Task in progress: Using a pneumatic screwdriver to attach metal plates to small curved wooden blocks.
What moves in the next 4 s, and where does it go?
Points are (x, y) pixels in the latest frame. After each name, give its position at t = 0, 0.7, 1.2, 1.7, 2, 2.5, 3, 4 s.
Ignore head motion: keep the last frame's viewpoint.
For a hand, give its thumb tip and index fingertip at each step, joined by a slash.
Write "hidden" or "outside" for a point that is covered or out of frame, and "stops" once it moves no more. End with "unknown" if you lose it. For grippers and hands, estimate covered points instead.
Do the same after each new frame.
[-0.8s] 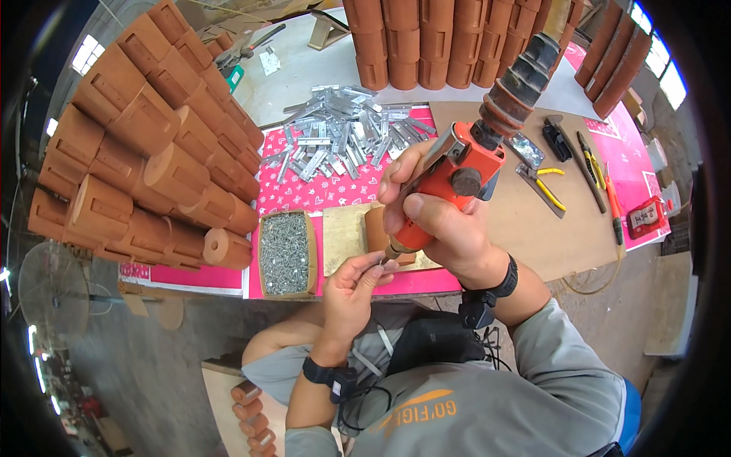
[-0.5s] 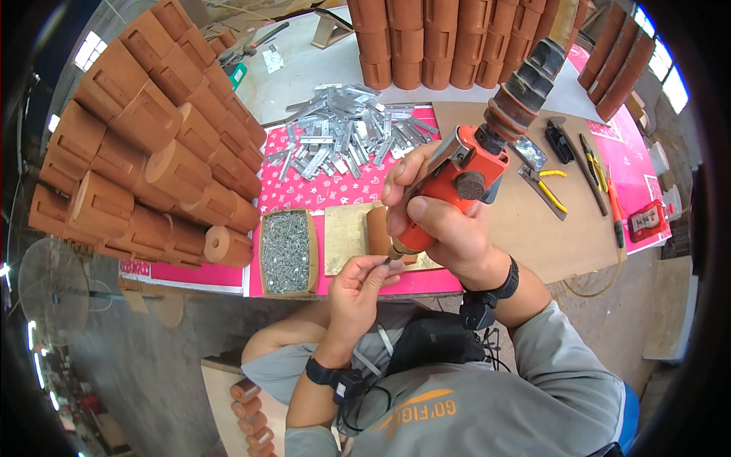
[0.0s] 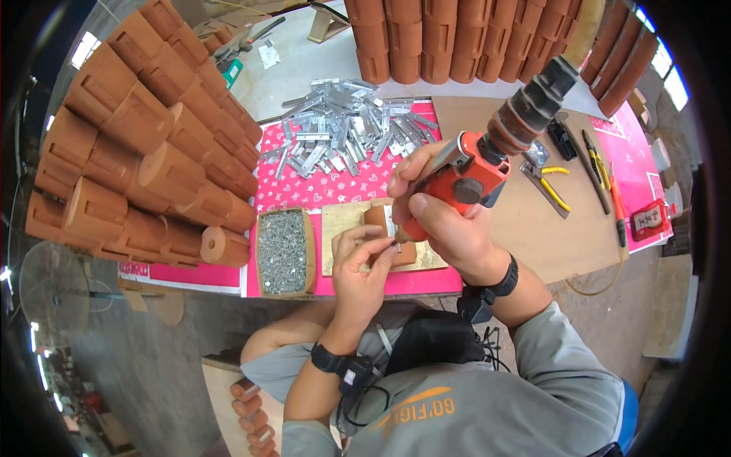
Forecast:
red pneumatic screwdriver: (466, 177) (445, 156) (446, 157) (443, 158) (444, 156) (446, 159) stops
small screw: (395, 243) (393, 220) (393, 220) (392, 219) hidden hidden hidden hidden
left hand: (393, 251)/(391, 242) (391, 227)/(390, 217) (393, 227)/(387, 215) (389, 222)/(386, 215) (401, 238)/(372, 201) (422, 254)/(374, 198) (424, 255)/(377, 199) (413, 267)/(407, 201)
right hand: (412, 203)/(407, 180) (407, 173)/(402, 147) (408, 170)/(403, 151) (406, 171)/(401, 151) (405, 170)/(401, 152) (405, 179)/(403, 157) (406, 178)/(411, 160) (428, 175)/(427, 160)

